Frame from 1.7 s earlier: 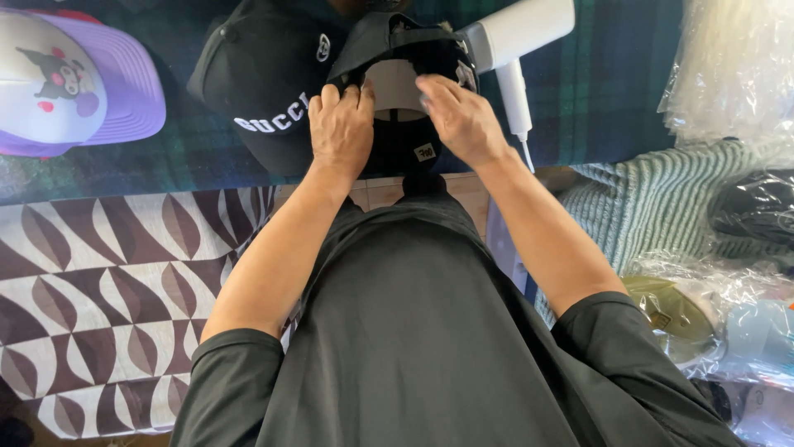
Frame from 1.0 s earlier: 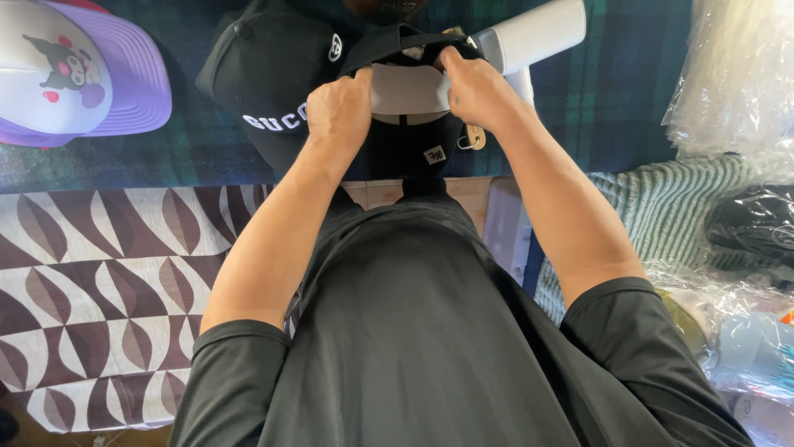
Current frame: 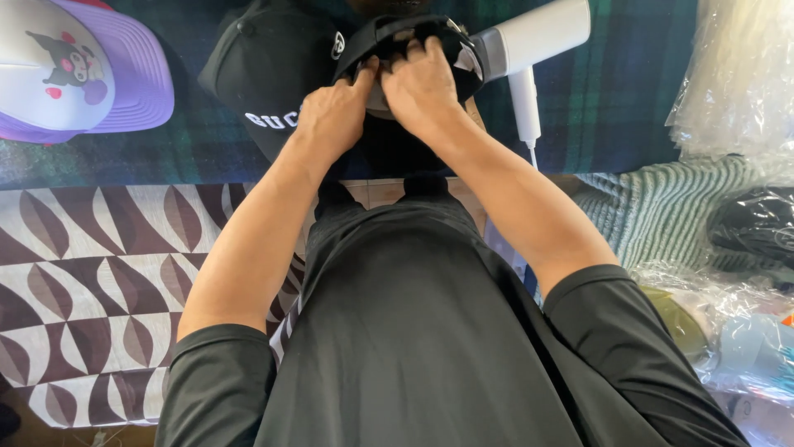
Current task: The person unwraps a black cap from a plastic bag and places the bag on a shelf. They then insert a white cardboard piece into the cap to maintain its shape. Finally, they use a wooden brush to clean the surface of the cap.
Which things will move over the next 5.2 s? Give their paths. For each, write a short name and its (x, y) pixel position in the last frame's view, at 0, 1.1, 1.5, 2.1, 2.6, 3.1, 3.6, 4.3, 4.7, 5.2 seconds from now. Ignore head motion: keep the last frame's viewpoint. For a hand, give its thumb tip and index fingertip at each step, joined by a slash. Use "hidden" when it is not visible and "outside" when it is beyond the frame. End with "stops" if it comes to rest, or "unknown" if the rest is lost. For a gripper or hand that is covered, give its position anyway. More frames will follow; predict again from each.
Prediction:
black New York Yankees cap: (404, 93) (398, 95) (420, 94) (429, 91) (430, 96) (432, 98) (434, 99) (405, 117) (392, 117) (400, 116)
white cardboard insert: (380, 99) (396, 99) (440, 91) (450, 87) (453, 92) (454, 98) (454, 106) (406, 114) (391, 116) (393, 114)
left hand: (346, 108)/(370, 58) (352, 103)/(359, 104) (414, 97)/(422, 88) (425, 94)/(421, 81) (430, 105)/(444, 70) (426, 103)/(446, 76) (423, 116)/(437, 90) (362, 131)/(371, 133) (373, 125)/(371, 132) (373, 135)/(375, 146)
right hand: (392, 91)/(390, 81) (423, 71)/(411, 65) (463, 127)/(463, 137) (439, 140)/(435, 123) (465, 127)/(458, 129) (484, 126)/(477, 129) (474, 117)/(483, 125) (466, 130)/(456, 122) (415, 132)/(417, 138) (420, 130)/(418, 137)

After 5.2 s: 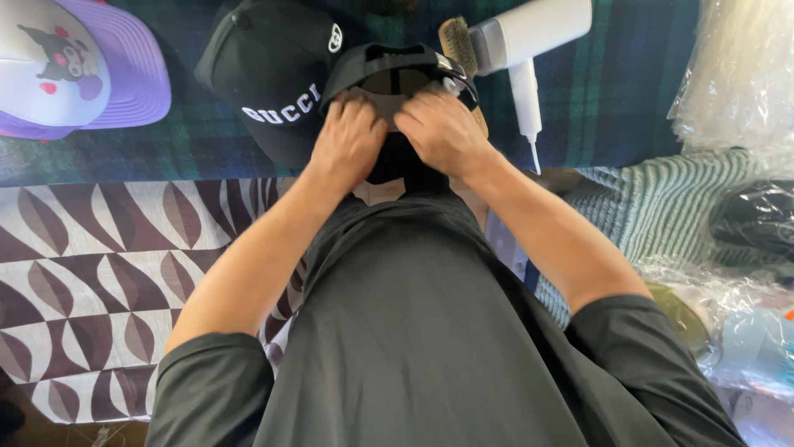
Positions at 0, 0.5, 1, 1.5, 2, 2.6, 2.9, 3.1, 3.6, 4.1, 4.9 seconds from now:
black New York Yankees cap: (395, 109) (414, 108) (407, 110) (403, 119) (404, 121) (476, 135) (472, 162) (447, 143) outside outside outside
white cardboard insert: (387, 107) (414, 110) (406, 114) (398, 133) (400, 134) hidden hidden hidden hidden hidden hidden
left hand: (367, 128)/(369, 139) (362, 120)/(342, 78) (334, 111)/(349, 81) (360, 135)/(377, 120) (358, 111)/(348, 82) (426, 169)/(434, 144) (457, 138)/(451, 70) (426, 75)/(417, 73) outside outside outside
right hand: (415, 122)/(413, 129) (465, 96)/(475, 59) (482, 101)/(476, 68) (454, 131)/(431, 104) (416, 121)/(430, 102) (526, 133)/(512, 97) (539, 101)/(515, 83) (546, 91)/(490, 74) outside outside outside

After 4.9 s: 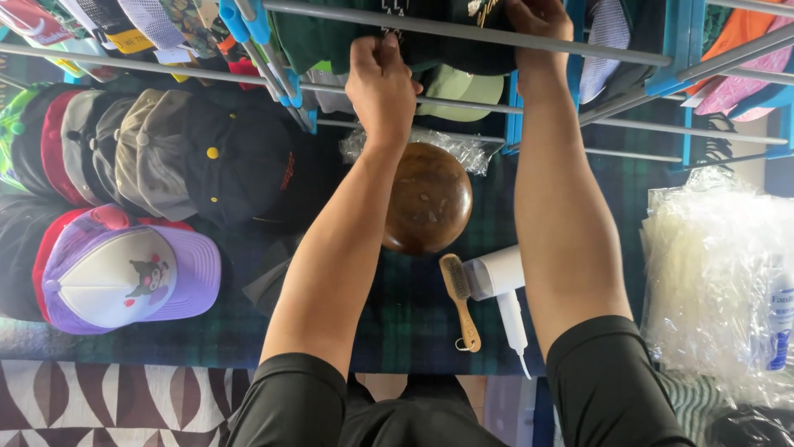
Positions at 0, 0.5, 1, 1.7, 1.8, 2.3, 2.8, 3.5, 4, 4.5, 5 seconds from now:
black New York Yankees cap: (469, 31) (433, 37) (413, 37) hidden hidden hidden hidden hidden hidden hidden hidden
black Gucci cap: (267, 283) (267, 283) (267, 283) (267, 283) (267, 283) (336, 315) (389, 367) (418, 227) (411, 215) (410, 217) (410, 237)
left hand: (386, 38)/(394, 55) (370, 47)/(365, 63) (361, 52)/(356, 53) (265, 300)/(260, 290) (260, 322)/(235, 313) (256, 318)/(276, 323) (358, 341)/(364, 316) (385, 173)/(383, 176) (376, 149)/(377, 149) (354, 174)/(369, 161) (345, 197)/(351, 181)
right hand: (512, 1)/outside (464, 33)/(469, 3) (444, 49)/(454, 2) (483, 147)/(478, 146) (418, 248)/(417, 245) (373, 319)/(373, 296) (486, 323)/(446, 323) (463, 179)/(464, 170) (447, 159)/(440, 152) (458, 199)/(468, 173) (475, 208)/(454, 199)

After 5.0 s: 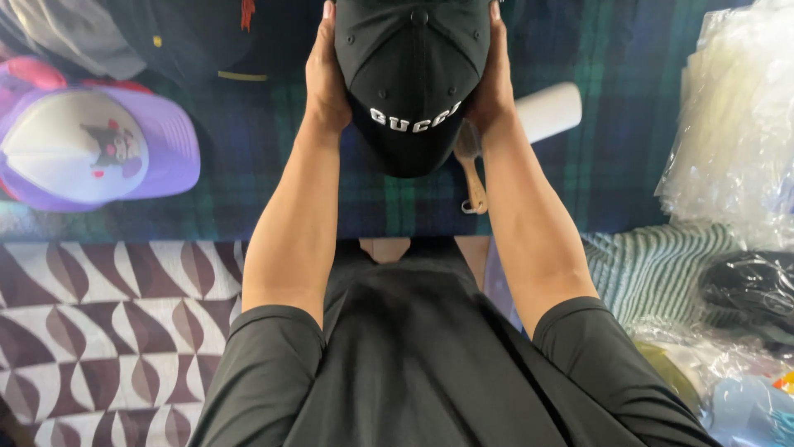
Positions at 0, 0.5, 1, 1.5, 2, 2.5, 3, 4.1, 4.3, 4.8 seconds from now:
black Gucci cap: (413, 72) (404, 135) (406, 143) (397, 144) (399, 134) (400, 153) stops
wooden brush: (470, 168) (470, 168) (470, 168) (470, 168) (470, 168) (470, 168) (472, 175) (343, 204) (300, 159) (293, 161)
left hand: (327, 18)/(334, 3) (334, 94)/(362, 80) (364, 84)/(368, 52) (337, 170)/(325, 154) (375, 194)/(365, 195) (347, 126)/(329, 84) (342, 164)/(324, 142) (365, 190)/(352, 167) (331, 155)/(321, 133) (321, 161)/(308, 141)
right hand: (495, 28)/(467, 25) (480, 98)/(452, 89) (469, 93)/(452, 62) (436, 66)/(429, 29) (378, 34)/(382, 29) (469, 94)/(463, 57) (479, 144)/(487, 126) (399, 238)/(405, 223) (440, 151)/(461, 107) (443, 139)/(458, 93)

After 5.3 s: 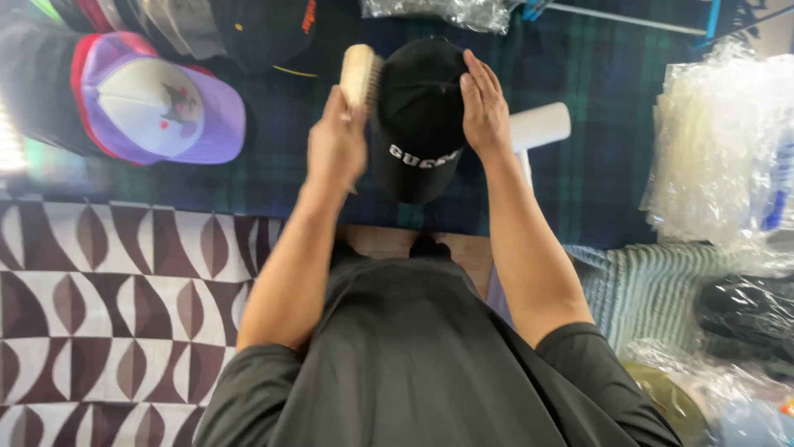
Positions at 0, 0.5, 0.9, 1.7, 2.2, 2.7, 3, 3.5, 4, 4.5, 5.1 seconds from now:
black Gucci cap: (424, 117) (421, 135) (419, 128) (428, 132) (420, 127) (421, 127) (416, 128) (430, 115) (423, 125) stops
wooden brush: (356, 93) (358, 140) (356, 156) (424, 98) (360, 131) (380, 163) (373, 179) (401, 174) (503, 115) (483, 133) (476, 117)
left hand: (366, 120)/(348, 99) (362, 152)/(347, 131) (362, 166)/(347, 152) (397, 103)/(389, 68) (365, 146)/(344, 125) (379, 186)/(360, 161) (374, 199)/(360, 178) (405, 203)/(384, 187) (379, 186)/(376, 180) stops
right hand: (467, 85)/(466, 62) (469, 83)/(467, 62) (470, 82)/(468, 62) (469, 87)/(467, 65) (470, 81)/(467, 60) (472, 84)/(473, 64) (471, 85)/(472, 64) (406, 201)/(403, 184) (498, 152)/(506, 130) (482, 165)/(487, 145) (487, 154)/(489, 132)

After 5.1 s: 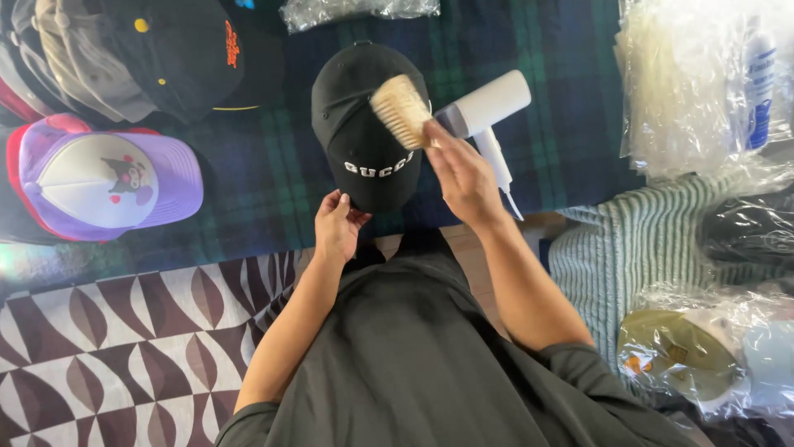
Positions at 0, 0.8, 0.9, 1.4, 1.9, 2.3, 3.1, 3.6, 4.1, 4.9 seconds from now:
wooden brush: (409, 120) (456, 134) (423, 122) (440, 117) (400, 155) (447, 150) (348, 215) (337, 210) (355, 208) (445, 175)
right hand: (438, 149)/(435, 126) (460, 154)/(459, 137) (446, 152)/(446, 128) (459, 111)/(451, 105) (427, 171)/(429, 151) (444, 183)/(452, 162) (373, 230)/(366, 214) (370, 227)/(360, 216) (394, 220)/(384, 209) (444, 208)/(455, 187)

